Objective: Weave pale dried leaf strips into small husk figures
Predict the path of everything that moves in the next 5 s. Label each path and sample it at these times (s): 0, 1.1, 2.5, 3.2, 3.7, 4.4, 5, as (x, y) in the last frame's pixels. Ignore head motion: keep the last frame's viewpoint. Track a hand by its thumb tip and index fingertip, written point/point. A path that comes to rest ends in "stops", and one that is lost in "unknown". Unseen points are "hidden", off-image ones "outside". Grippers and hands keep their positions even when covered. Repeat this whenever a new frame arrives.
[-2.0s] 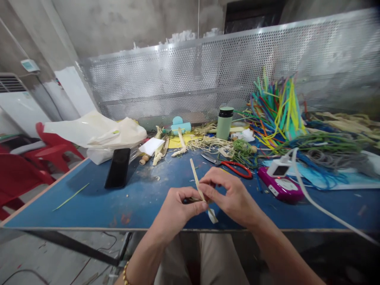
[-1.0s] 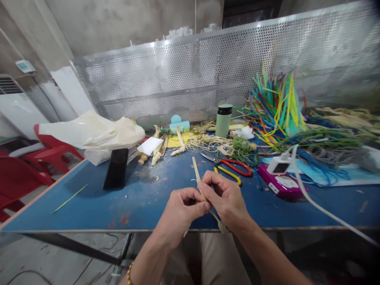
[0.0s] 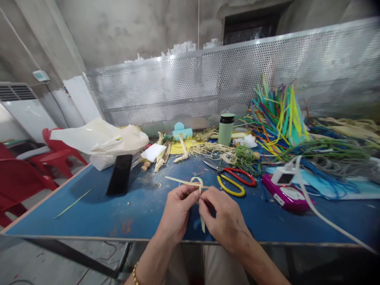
pale dried leaf strip weaving: (199, 188) (198, 193) (195, 192) (200, 196) (199, 200) (200, 201) (207, 204)
left hand: (203, 192)/(203, 189) (202, 193)/(200, 193) (198, 191)/(195, 196) (207, 198)/(205, 200) (202, 197)/(201, 209) (205, 199)/(205, 207) (216, 204)/(210, 212)
right hand: (203, 199)/(203, 207) (202, 206)/(201, 216) (197, 213)/(200, 223) (206, 198)/(207, 205) (206, 202)/(206, 213) (207, 196)/(206, 209) (211, 195)/(213, 208)

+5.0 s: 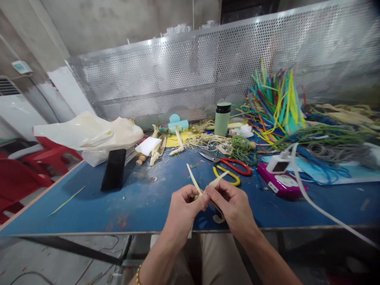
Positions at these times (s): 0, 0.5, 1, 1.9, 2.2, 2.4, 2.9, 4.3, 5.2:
left hand: (211, 194)/(205, 203) (205, 194)/(206, 204) (207, 195)/(207, 204) (206, 194)/(206, 207) (205, 194)/(203, 208) (205, 195)/(204, 208) (203, 188)/(206, 206) (208, 201)/(206, 204) (208, 203)/(201, 207)

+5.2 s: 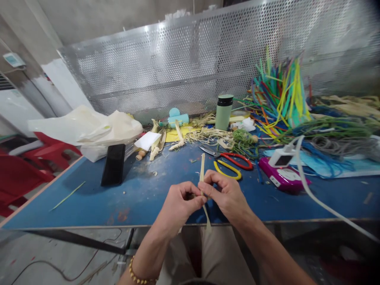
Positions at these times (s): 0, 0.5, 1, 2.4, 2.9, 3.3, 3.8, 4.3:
pale dried leaf strip weaving: (202, 194) (195, 186) (197, 190) (199, 180) (199, 182) (197, 184) (198, 188) (196, 191)
left hand: (210, 197)/(202, 201) (198, 184)/(198, 187) (202, 188)/(197, 196) (202, 183)/(200, 177) (199, 184)/(197, 172) (198, 186)/(191, 170) (199, 187)/(198, 181) (198, 191)/(194, 188)
right hand: (200, 183)/(207, 193) (203, 175)/(197, 180) (203, 186)/(204, 192) (206, 189)/(205, 196) (205, 191)/(205, 202) (204, 193)/(204, 204) (204, 195)/(210, 211) (201, 205)/(205, 219)

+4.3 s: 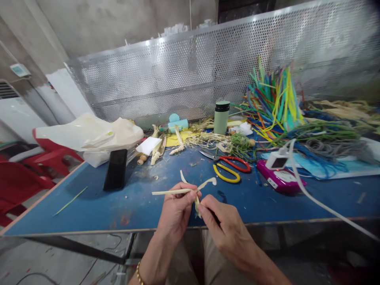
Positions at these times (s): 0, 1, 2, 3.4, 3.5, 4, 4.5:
pale dried leaf strip weaving: (196, 193) (193, 177) (190, 175) (194, 174) stops
left hand: (198, 193)/(194, 191) (196, 176)/(194, 172) (195, 174)/(195, 176) (198, 174)/(198, 179) stops
right hand: (201, 207)/(206, 221) (206, 180)/(207, 187) (198, 174)/(197, 180) (198, 174)/(204, 185) (198, 172)/(204, 183) (198, 169)/(203, 174) (195, 169)/(200, 172)

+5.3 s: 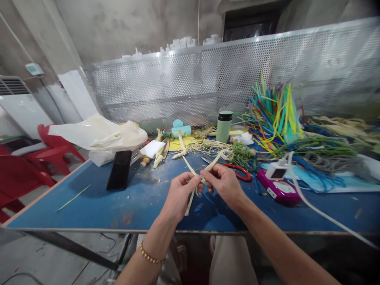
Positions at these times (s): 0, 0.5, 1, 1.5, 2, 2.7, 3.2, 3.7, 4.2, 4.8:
pale dried leaf strip weaving: (200, 179) (198, 180) (200, 179) (201, 180) (196, 179) (196, 177) (194, 176) (193, 172) (192, 175) (192, 176)
left hand: (200, 176)/(200, 184) (202, 180)/(200, 186) (202, 179)/(202, 181) (204, 180)/(203, 179) (198, 177)/(197, 179) (200, 177)/(197, 179) (198, 175)/(195, 175) (194, 171)/(194, 172) (198, 175)/(192, 175) (199, 180)/(193, 179)
right hand: (198, 173)/(203, 177) (198, 175)/(202, 178) (201, 171)/(205, 177) (200, 173)/(204, 177) (197, 176)/(201, 180) (196, 173)/(202, 179) (201, 166)/(204, 174) (189, 164)/(191, 167) (189, 165)/(193, 169) (187, 167)/(191, 169)

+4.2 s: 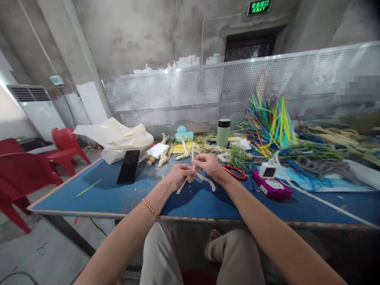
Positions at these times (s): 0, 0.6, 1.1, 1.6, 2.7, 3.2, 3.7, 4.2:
pale dried leaf strip weaving: (194, 171) (193, 171) (190, 168) (192, 167) stops
left hand: (199, 171)/(194, 172) (200, 175)/(194, 175) (195, 167)/(191, 166) (195, 167)/(192, 171) (194, 163)/(194, 167) (195, 167)/(194, 168) stops

